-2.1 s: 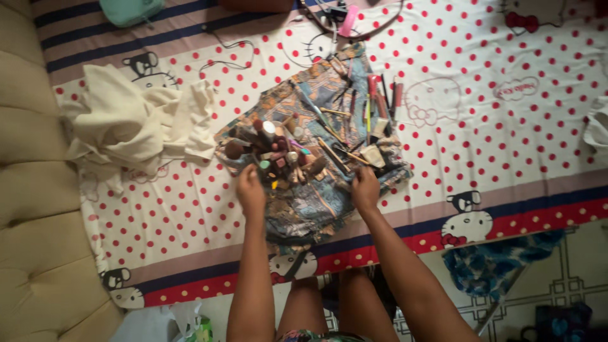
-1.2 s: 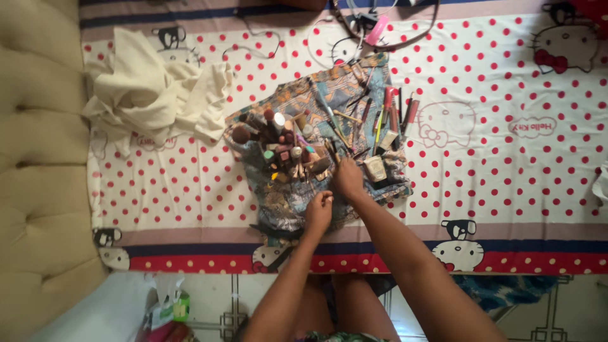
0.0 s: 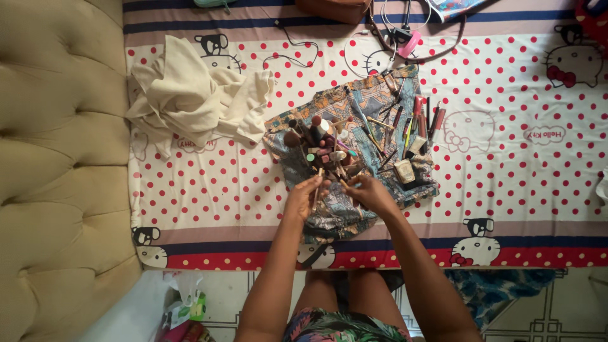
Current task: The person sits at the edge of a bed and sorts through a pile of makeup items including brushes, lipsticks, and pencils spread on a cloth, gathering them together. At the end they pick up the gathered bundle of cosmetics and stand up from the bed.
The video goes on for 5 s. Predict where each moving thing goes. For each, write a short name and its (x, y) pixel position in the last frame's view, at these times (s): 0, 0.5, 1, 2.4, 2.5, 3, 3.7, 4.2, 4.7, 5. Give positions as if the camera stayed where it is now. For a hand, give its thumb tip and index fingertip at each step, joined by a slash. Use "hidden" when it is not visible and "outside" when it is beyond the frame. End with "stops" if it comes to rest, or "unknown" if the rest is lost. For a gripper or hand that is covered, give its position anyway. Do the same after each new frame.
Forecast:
slim rose-gold makeup brush: (316, 190) (317, 187) (325, 162) (323, 167) (324, 166) (319, 163) (308, 168) hidden hidden hidden
brown fluffy makeup brush: (344, 181) (352, 173) (355, 168) hidden hidden hidden hidden hidden hidden hidden
dark maroon lip pencil: (397, 117) (397, 117) (397, 117) (397, 117) (397, 117) (397, 117) (397, 117) (397, 117) (393, 119) (392, 144)
left hand: (319, 177)/(324, 176) (320, 178)/(321, 173) (324, 167)/(322, 167) (321, 183)/(322, 177) (324, 182)/(322, 176) (313, 166)/(302, 160) (300, 165)/(301, 163) (325, 177)/(318, 179) (358, 166)/(355, 165) (317, 170)/(316, 167)
right hand: (345, 190)/(347, 189) (358, 178)/(360, 185) (357, 171)/(359, 166) (331, 178)/(328, 167) (324, 189)/(323, 176) (331, 188)/(331, 183) (328, 179)/(326, 174) (369, 181)/(368, 175) (380, 124)/(394, 122) (384, 149)/(390, 147)

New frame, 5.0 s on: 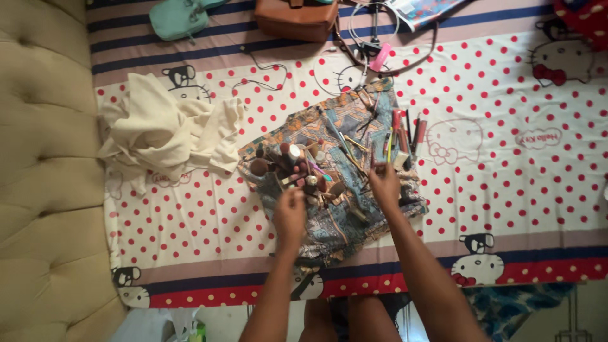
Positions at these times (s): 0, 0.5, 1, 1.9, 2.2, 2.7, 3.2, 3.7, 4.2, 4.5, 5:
dark maroon lip pencil: (373, 161) (320, 154) hidden hidden hidden hidden hidden hidden hidden hidden hidden
purple brush with teal tip: (321, 172) (321, 172) (321, 172) (321, 172) hidden hidden hidden (322, 173) (320, 152) (307, 136) (303, 142)
left hand: (298, 194)/(298, 190) (288, 167)/(287, 163) (276, 188)/(276, 184) (280, 188)/(282, 184) (276, 183)/(277, 179) (285, 190)/(285, 186) (282, 183)/(282, 180) (274, 192)/(275, 188) (280, 185)/(282, 181) (276, 188)/(277, 184) (268, 197)/(269, 193)
right hand: (368, 165)/(375, 162) (319, 156)/(323, 151) (322, 143)/(322, 134) (346, 161)/(349, 156) (313, 149)/(318, 151) (308, 154)/(308, 140) (306, 165)/(304, 158) (321, 181)/(322, 176) (320, 155)/(326, 157) (306, 138)/(310, 139) (395, 130)/(400, 121)

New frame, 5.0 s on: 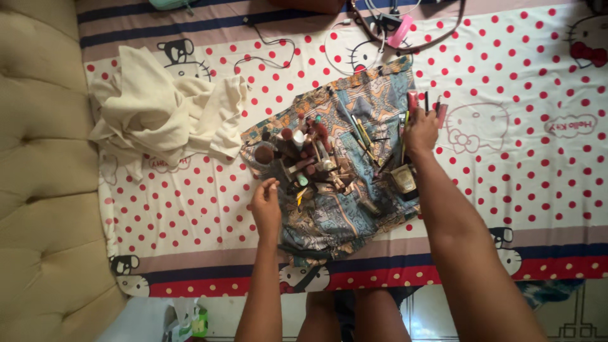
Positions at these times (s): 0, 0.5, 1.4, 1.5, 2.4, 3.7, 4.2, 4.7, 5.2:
red lip gloss tube: (412, 103) (399, 113) (314, 187) (315, 188) hidden hidden hidden hidden hidden
brown lip gloss tube: (421, 126) (421, 126) (421, 126) (421, 126) (393, 138) (321, 140) hidden hidden hidden
small cream tube with black cap: (412, 148) (412, 148) (412, 148) (412, 148) (412, 148) (412, 148) (412, 148) (408, 150) (301, 162)
left hand: (273, 185)/(273, 181) (283, 182)/(282, 178) (304, 184)/(303, 178) (304, 184)/(304, 178) (298, 180)/(296, 172) (302, 167)/(299, 157) (319, 160)/(321, 150) (280, 170)/(284, 160) (292, 170)/(292, 160)
right hand: (410, 115)/(416, 105) (407, 124)/(410, 116) (319, 192)/(325, 188) (321, 192)/(326, 188) (387, 152)/(399, 148) (323, 150)/(322, 133) (422, 156)/(425, 152) (406, 145)/(412, 140) (310, 164)/(309, 153)

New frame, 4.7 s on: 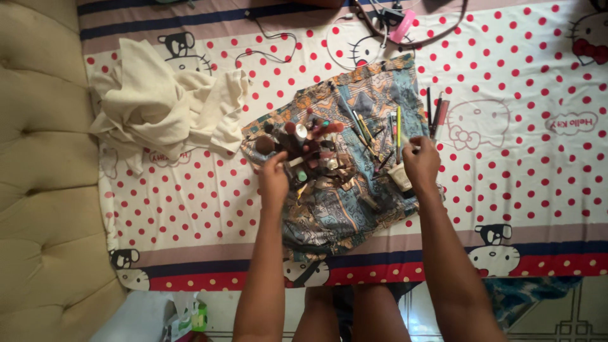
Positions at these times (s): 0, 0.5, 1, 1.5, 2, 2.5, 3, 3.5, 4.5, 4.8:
small cream tube with black cap: (409, 146) (299, 158) (304, 152) (304, 144) hidden hidden hidden hidden hidden hidden
dusty pink lip gloss tube: (442, 113) (442, 113) (442, 113) (442, 113) (442, 113) (441, 117) (302, 166) (286, 172) hidden hidden
square beige foundation bottle: (400, 178) (400, 178) (400, 178) (400, 178) (400, 178) (400, 178) (400, 178) (400, 178) (349, 187) (303, 187)
left hand: (281, 165)/(284, 156) (293, 166)/(293, 155) (312, 147)/(309, 138) (290, 167)/(292, 160) (307, 178)/(311, 169) (294, 169)/(293, 161) (296, 165)/(293, 160) (287, 168)/(292, 162) (296, 183)/(300, 180) (299, 187)/(304, 180)
right hand: (407, 142)/(413, 137) (311, 159)/(309, 148) (318, 165)/(314, 160) (308, 163)/(306, 161) (394, 146)/(395, 139) (438, 124)/(448, 120) (306, 174)/(308, 170) (288, 177)/(290, 168) (359, 190)/(360, 176) (311, 190)/(304, 176)

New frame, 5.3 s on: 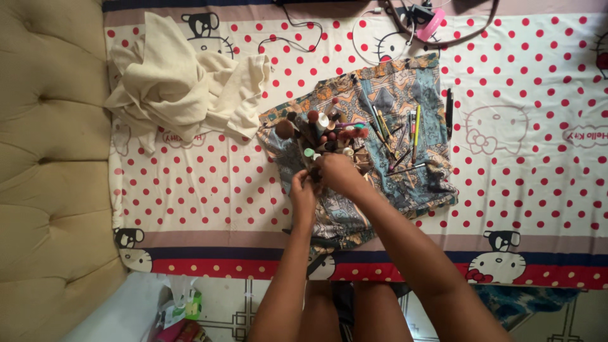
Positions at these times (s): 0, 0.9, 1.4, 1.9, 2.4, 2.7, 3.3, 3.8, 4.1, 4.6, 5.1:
bunch of thin gold and blue brushes: (381, 123) (381, 123) (381, 123) (381, 123) (380, 123) (382, 122) (328, 137) (324, 133) (317, 137) hidden hidden
left hand: (307, 176)/(309, 171) (309, 161)/(309, 152) (308, 158)/(307, 150) (303, 154)/(297, 144) (290, 161)/(286, 156) (296, 159)/(293, 153) (299, 154)/(296, 146) (298, 158)/(295, 151) (301, 155)/(298, 146) (311, 150)/(308, 140) (291, 161)/(289, 154)
right hand: (320, 174)/(319, 168) (348, 173)/(356, 155) (397, 151)/(394, 146) (310, 136)/(310, 134) (385, 118)/(392, 114) (378, 126)/(381, 123) (322, 144)/(325, 141) (328, 139)/(326, 135) (321, 150)/(323, 143) (379, 129)/(379, 124) (420, 125)/(423, 122)

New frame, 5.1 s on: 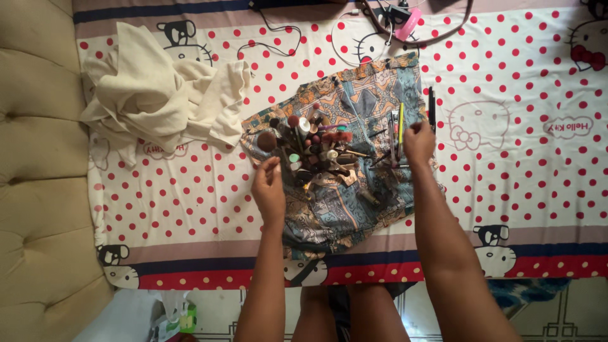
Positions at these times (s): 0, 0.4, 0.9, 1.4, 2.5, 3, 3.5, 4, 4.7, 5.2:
silver makeup pencil: (394, 128) (397, 136) (332, 160) (302, 145) hidden hidden hidden hidden hidden hidden
short dark cosmetic tube: (368, 197) (368, 197) (368, 197) hidden (366, 187) (302, 142) (294, 151) hidden hidden hidden
thin black eyeliner pencil: (382, 158) (382, 158) (382, 158) (382, 158) (382, 158) (382, 158) (382, 158) (378, 155) (348, 152) hidden
left hand: (277, 167)/(275, 159) (278, 174)/(277, 166) (321, 158)/(320, 145) (288, 151)/(286, 139) (306, 152)/(310, 142) (292, 163)/(296, 156) (297, 173)/(298, 165) (298, 189)/(304, 191) (347, 173)/(340, 166) (348, 196)/(352, 185)
right hand: (405, 123)/(407, 120) (394, 129)/(400, 128) (335, 158)/(337, 149) (298, 146)/(297, 149) (364, 192)/(366, 182) (302, 149)/(301, 141) (299, 163)/(292, 152) (364, 150)/(378, 149) (343, 157)/(345, 153) (352, 142)/(355, 142)

